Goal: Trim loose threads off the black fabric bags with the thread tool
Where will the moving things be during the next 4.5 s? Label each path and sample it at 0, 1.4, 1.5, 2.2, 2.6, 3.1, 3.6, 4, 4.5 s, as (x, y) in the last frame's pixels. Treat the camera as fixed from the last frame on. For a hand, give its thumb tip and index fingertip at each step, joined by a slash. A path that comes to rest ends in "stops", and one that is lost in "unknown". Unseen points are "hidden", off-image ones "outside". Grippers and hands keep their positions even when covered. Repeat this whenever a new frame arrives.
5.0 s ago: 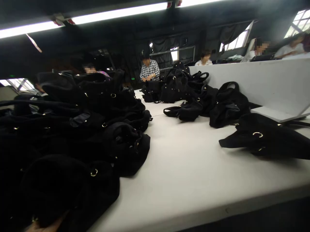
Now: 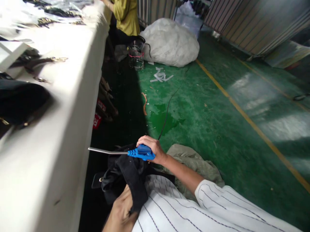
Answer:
black fabric bag: (124, 180) (125, 164) (127, 164) (129, 151) (117, 148) (104, 144) (111, 143) (125, 144) (129, 154)
blue air blow gun with metal nozzle: (138, 153) (145, 145) (147, 144) (161, 133) (167, 153) (163, 145) (163, 134) (170, 133) (168, 144)
left hand: (135, 200)/(144, 195) (126, 180)/(121, 182) (125, 181)/(122, 183) (114, 162)/(112, 162) unknown
right hand: (136, 157)/(137, 148) (144, 143)/(143, 141) (146, 143)/(144, 141) (157, 137)/(160, 133) (171, 159)/(172, 156) (167, 147)/(170, 147) (167, 137)/(170, 138) (175, 134)/(178, 135) (174, 145)/(178, 145)

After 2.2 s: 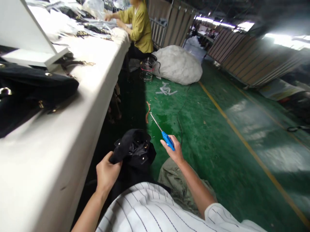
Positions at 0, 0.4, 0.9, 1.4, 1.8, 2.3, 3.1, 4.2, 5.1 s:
black fabric bag: (135, 151) (124, 147) (111, 142) (118, 142) (131, 145) (134, 155) (127, 161) (127, 160) (127, 136)
blue air blow gun with metal nozzle: (167, 139) (169, 160) (165, 152) (167, 142) (173, 142) (170, 152) (159, 142) (165, 141) (165, 154)
right hand: (163, 142)/(165, 139) (172, 166)/(173, 163) (169, 155)/(172, 155) (170, 145)/(173, 146) (178, 143)/(181, 145) (176, 154)/(179, 155) (165, 142)/(167, 143) (170, 146)/(173, 147) (171, 157)/(173, 159)

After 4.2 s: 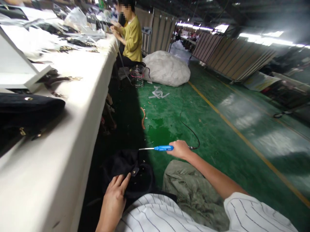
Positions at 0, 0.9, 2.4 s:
black fabric bag: (127, 175) (123, 149) (110, 182)
blue air blow gun with metal nozzle: (163, 148) (165, 162) (165, 151)
left hand: (115, 194)/(130, 174) (124, 148)/(117, 151) (99, 206)/(97, 193)
right hand: (169, 153)/(172, 153) (172, 164)/(174, 166) (167, 156)/(170, 157)

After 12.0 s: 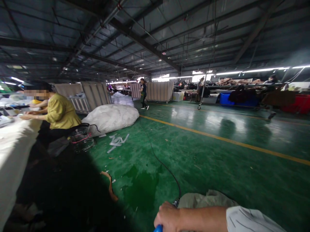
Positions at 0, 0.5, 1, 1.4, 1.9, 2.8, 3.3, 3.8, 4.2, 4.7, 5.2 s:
blue air blow gun with metal nozzle: (159, 228) (152, 215) (151, 196) (138, 231) outside (145, 217) outside outside outside outside (145, 219)
right hand: outside/(161, 227) (158, 212)/(161, 207) (159, 197)/(163, 196) (146, 221)/(150, 217) outside (154, 216)/(157, 212) outside (152, 225)/(156, 217) (152, 220)/(156, 214) outside (152, 224)/(157, 221)

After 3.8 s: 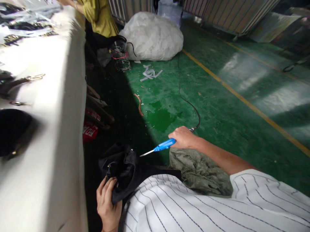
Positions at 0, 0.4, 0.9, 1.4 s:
black fabric bag: (121, 171) (122, 171) (116, 159) (109, 161)
blue air blow gun with metal nozzle: (164, 145) (166, 149) (161, 149) (166, 137)
left hand: (117, 188)/(117, 179) (117, 187)/(117, 179) (101, 165)/(98, 170) (97, 167)/(90, 175)
right hand: (171, 143)/(174, 141) (172, 142)/(176, 140) (166, 149)/(169, 149) (170, 143)/(174, 143)

